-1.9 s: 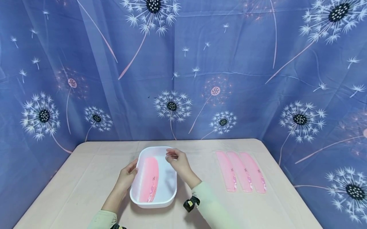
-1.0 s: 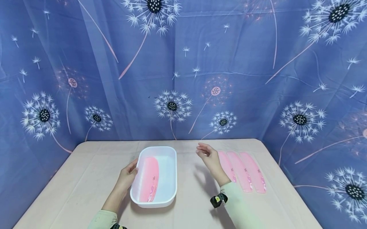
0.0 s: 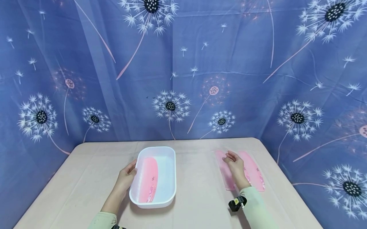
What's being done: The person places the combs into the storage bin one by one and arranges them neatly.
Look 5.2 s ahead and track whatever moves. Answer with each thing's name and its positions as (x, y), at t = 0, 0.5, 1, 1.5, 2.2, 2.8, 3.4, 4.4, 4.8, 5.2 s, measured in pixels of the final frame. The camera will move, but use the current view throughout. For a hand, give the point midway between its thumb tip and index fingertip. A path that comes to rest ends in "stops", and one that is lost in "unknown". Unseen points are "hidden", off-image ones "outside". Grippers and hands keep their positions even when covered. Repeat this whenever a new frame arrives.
translucent pink comb: (225, 171) (225, 171) (224, 171) (222, 170) (222, 170) (219, 170) (208, 167) (190, 164) (183, 167) (179, 169)
right hand: (228, 155) (231, 160) (227, 164) (227, 165) (226, 167) (226, 164) (215, 161) (197, 158) (190, 160) (186, 161)

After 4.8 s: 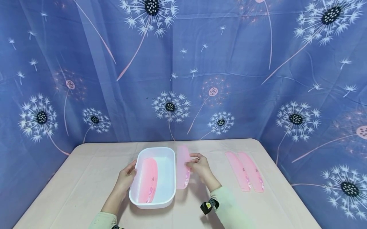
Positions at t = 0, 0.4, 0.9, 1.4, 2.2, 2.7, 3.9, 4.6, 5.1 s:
translucent pink comb: (183, 167) (179, 169) (177, 170) (174, 172) (164, 180) stops
right hand: (189, 160) (185, 162) (184, 163) (181, 164) (178, 165) (187, 160) (221, 156) (235, 158) (240, 161)

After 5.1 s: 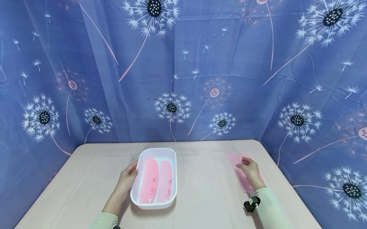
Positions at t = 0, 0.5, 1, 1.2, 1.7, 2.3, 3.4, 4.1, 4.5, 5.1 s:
translucent pink comb: (239, 173) (237, 173) (237, 173) (236, 173) (234, 174) (229, 172) (211, 169) (200, 169) (192, 169) (181, 171)
right hand: (242, 162) (241, 166) (240, 168) (240, 168) (241, 168) (236, 166) (219, 162) (207, 162) (199, 160) (188, 162)

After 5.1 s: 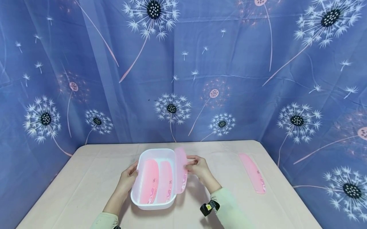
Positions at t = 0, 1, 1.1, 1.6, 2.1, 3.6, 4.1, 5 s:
translucent pink comb: (181, 171) (173, 175) (173, 176) (167, 180) stops
right hand: (188, 163) (180, 166) (179, 166) (178, 166) (190, 161) (245, 153) (253, 159) (256, 168)

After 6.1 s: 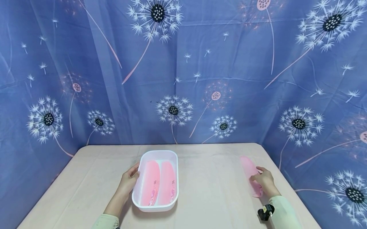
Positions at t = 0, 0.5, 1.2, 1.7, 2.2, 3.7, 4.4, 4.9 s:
translucent pink comb: (251, 176) (251, 176) (245, 174) (235, 173) (227, 173) (197, 174) (185, 174) (182, 175)
right hand: (256, 173) (259, 172) (253, 172) (244, 169) (236, 170) (205, 169) (193, 168) (189, 168)

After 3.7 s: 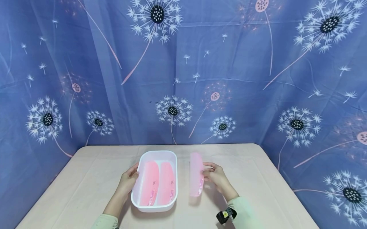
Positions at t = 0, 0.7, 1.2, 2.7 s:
translucent pink comb: (196, 174) (184, 174) (181, 175) (167, 182)
right hand: (204, 169) (192, 168) (188, 168) unknown

